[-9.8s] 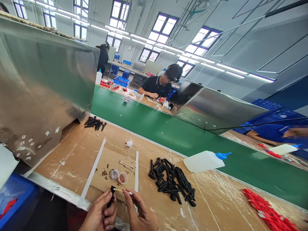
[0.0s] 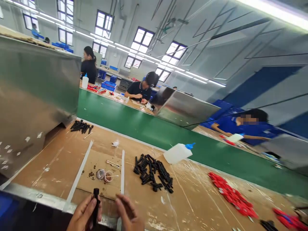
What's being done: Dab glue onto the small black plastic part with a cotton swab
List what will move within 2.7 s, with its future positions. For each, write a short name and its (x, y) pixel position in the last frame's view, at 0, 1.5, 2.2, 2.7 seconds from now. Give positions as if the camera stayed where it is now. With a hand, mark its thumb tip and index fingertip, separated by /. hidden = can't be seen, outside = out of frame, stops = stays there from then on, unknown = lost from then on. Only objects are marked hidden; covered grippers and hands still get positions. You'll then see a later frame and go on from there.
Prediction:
cotton swab: (113, 176) (108, 189) stops
small black plastic part: (95, 202) (95, 196) stops
left hand: (98, 199)/(101, 200) (95, 189)/(99, 199) stops
right hand: (117, 200)/(114, 196) (110, 188)/(112, 189) (108, 190)/(109, 189) (107, 190)/(109, 189)

